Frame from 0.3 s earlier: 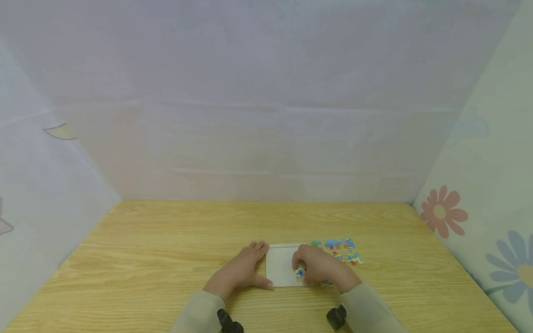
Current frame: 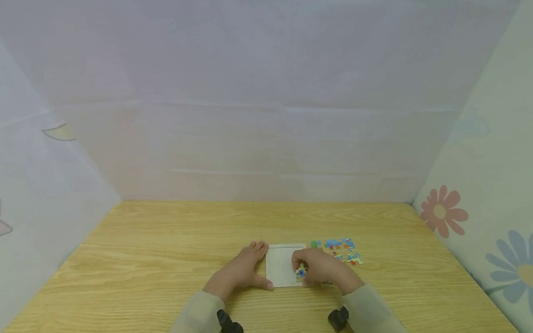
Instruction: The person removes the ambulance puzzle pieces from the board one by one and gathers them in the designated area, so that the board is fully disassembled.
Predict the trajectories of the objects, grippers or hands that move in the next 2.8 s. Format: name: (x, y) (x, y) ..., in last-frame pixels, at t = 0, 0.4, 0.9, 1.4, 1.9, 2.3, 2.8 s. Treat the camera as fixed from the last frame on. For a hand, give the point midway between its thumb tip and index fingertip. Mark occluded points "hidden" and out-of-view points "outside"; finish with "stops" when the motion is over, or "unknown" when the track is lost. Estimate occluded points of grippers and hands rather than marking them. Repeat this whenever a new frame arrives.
yellow and blue puzzle piece: (301, 273) (301, 271) (302, 260) (313, 252) (334, 255) (353, 262) (364, 273)
right hand: (295, 278) (291, 272) (291, 259) (302, 248) (326, 252) (343, 255) (354, 266)

